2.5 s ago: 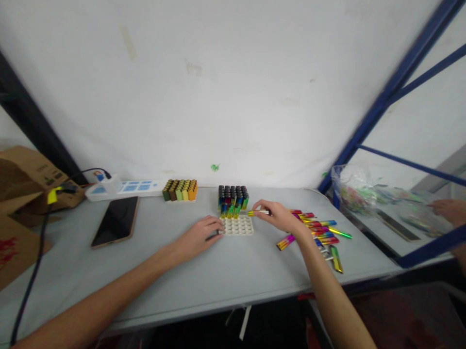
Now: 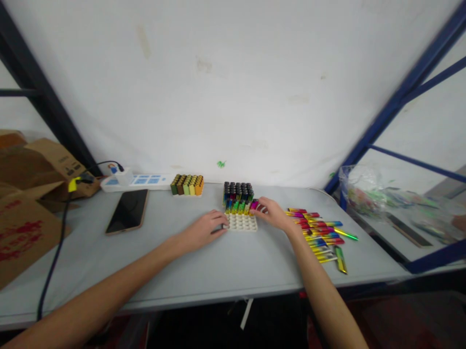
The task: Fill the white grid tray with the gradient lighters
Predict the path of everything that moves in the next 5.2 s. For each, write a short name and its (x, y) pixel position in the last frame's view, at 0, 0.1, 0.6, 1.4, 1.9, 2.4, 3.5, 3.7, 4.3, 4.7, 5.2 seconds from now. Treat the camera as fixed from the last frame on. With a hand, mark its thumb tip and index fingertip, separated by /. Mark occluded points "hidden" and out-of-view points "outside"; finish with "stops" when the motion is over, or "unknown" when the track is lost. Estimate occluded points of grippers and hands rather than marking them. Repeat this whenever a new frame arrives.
magenta-gold gradient lighter: hidden hidden hidden (290, 212) (278, 202) (240, 210) (230, 207) stops
red-gold gradient lighter: (297, 210) (297, 210) (297, 210) (297, 210) (297, 210) (297, 210) (297, 210) (297, 210) (297, 210) (297, 210) (282, 209)
right hand: (251, 211)/(254, 211) (251, 210)/(255, 212) (251, 214)/(253, 214) (283, 211)/(282, 210) (273, 202)/(271, 199) (235, 214)/(240, 207) (232, 212)/(234, 206) (231, 212)/(232, 207) (230, 212)/(235, 213) (253, 201)/(256, 209) (280, 211)/(281, 210)

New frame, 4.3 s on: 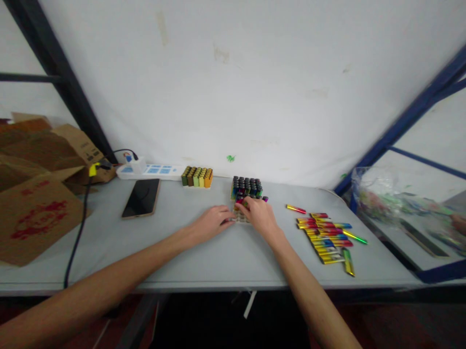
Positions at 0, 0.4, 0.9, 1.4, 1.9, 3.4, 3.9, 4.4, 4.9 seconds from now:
red-gold gradient lighter: (296, 208) (296, 208) (291, 207) (268, 198) (251, 197) (244, 202) stops
red-gold gradient lighter: hidden hidden hidden hidden hidden (306, 219) (295, 211) (289, 204) (254, 202)
right hand: (238, 206)/(243, 207) (262, 196)/(264, 204) (288, 208)/(289, 208) (267, 204)/(264, 197) (250, 201)/(251, 195) (307, 228)/(301, 219) (293, 217)/(290, 210) (286, 207)/(283, 205) (252, 206)/(250, 200)

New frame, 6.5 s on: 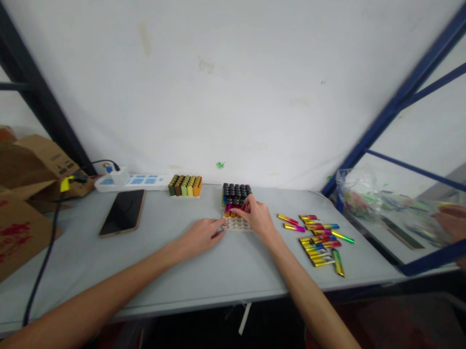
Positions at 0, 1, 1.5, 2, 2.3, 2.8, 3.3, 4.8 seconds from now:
red-gold gradient lighter: (288, 219) (280, 206) (252, 210) (248, 209) stops
magenta-gold gradient lighter: (295, 228) (295, 228) (295, 228) (295, 228) (295, 228) (295, 228) (295, 228) (255, 209)
right hand: (233, 210)/(243, 205) (284, 209)/(282, 210) (252, 210)/(253, 207) (247, 207)/(248, 204) (250, 208)/(248, 202) (249, 208)/(250, 208) (240, 210)/(247, 202) (252, 215)/(257, 213)

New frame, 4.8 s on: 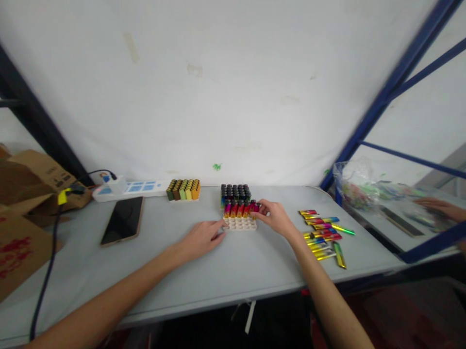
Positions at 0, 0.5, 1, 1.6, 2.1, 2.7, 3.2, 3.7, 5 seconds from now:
silver-gold gradient lighter: (327, 256) (327, 256) (327, 256) (327, 256) hidden hidden hidden hidden (288, 232)
pile of gradient lighters: (323, 236) (323, 236) (323, 236) (323, 236) (323, 236) (319, 239) (319, 236) (299, 230) (279, 215)
right hand: (252, 215)/(256, 213) (256, 210)/(255, 210) (260, 208)/(261, 201) (260, 208)/(255, 205) (263, 207)/(257, 199) (299, 213)/(307, 208) (314, 221)/(317, 212) (289, 222)/(293, 208) (289, 236)/(289, 234)

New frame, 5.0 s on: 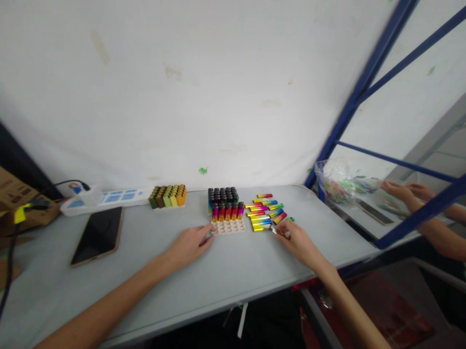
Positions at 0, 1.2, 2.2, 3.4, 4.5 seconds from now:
silver-gold gradient lighter: (275, 231) (215, 210) (214, 217) stops
gold gradient lighter: hidden hidden hidden (260, 200) (218, 206)
right hand: (276, 234)/(277, 232) (218, 211)/(213, 201) (216, 218)/(211, 216) (261, 203)/(260, 199) (223, 202)/(221, 197)

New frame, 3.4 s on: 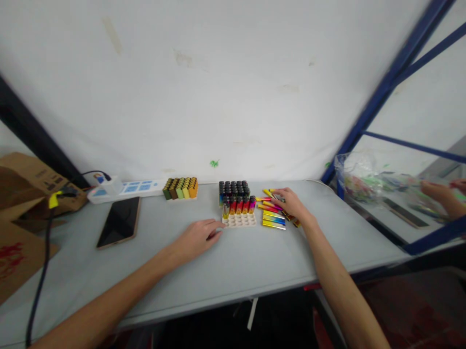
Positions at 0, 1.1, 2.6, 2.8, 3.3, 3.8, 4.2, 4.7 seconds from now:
red-gold gradient lighter: (276, 190) (276, 190) (276, 190) (276, 190) (276, 191) (249, 193) (240, 199) (229, 209)
gold gradient lighter: (272, 195) (229, 199) (261, 190) (269, 196) (269, 196) hidden hidden hidden
right hand: (273, 198)/(272, 193) (234, 195)/(232, 190) (253, 187)/(250, 185) (277, 186)/(275, 180) (276, 192)/(275, 190) (251, 195)/(252, 184) (241, 203)/(239, 193) (234, 210)/(232, 204)

